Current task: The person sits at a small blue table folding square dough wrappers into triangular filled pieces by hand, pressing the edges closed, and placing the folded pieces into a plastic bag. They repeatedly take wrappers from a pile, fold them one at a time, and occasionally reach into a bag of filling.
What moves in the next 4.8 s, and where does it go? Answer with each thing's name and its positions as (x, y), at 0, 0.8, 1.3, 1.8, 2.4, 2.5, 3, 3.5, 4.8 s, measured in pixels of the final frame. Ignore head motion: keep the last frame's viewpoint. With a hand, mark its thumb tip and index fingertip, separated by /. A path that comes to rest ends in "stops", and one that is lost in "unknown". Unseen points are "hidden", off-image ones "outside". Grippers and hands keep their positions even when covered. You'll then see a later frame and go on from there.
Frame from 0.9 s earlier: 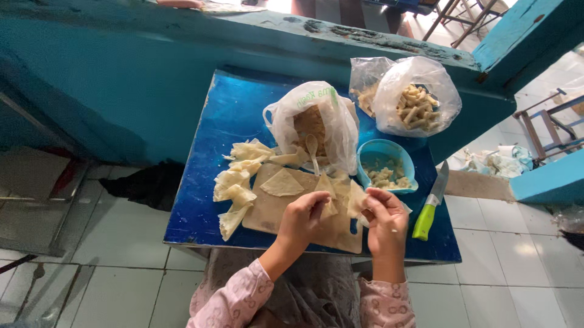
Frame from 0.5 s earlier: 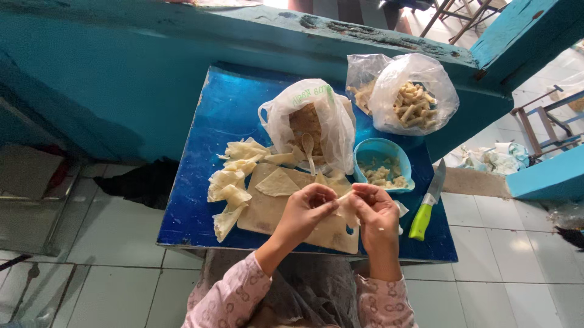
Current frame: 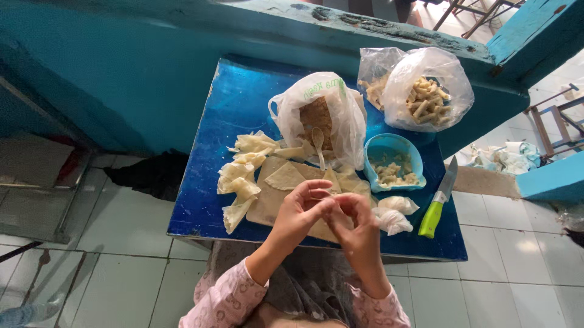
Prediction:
pale dough wrapper: (332, 200) (309, 208) (290, 203) (291, 200) (325, 208) (320, 207) (297, 216) (325, 198) (280, 250)
left hand: (329, 203)/(331, 186) (300, 202)/(300, 193) (283, 186)/(281, 179) (284, 197)/(288, 181) (296, 214)/(291, 187) (306, 222)/(298, 193) (279, 207)/(292, 201) (276, 224)/(281, 214) (268, 248)/(271, 240)
right hand: (331, 214)/(338, 200) (309, 216)/(310, 202) (299, 190)/(302, 190) (293, 183)/(298, 182) (328, 214)/(332, 209) (327, 213)/(331, 210) (310, 213)/(309, 201) (318, 210)/(321, 205) (293, 242)/(292, 237)

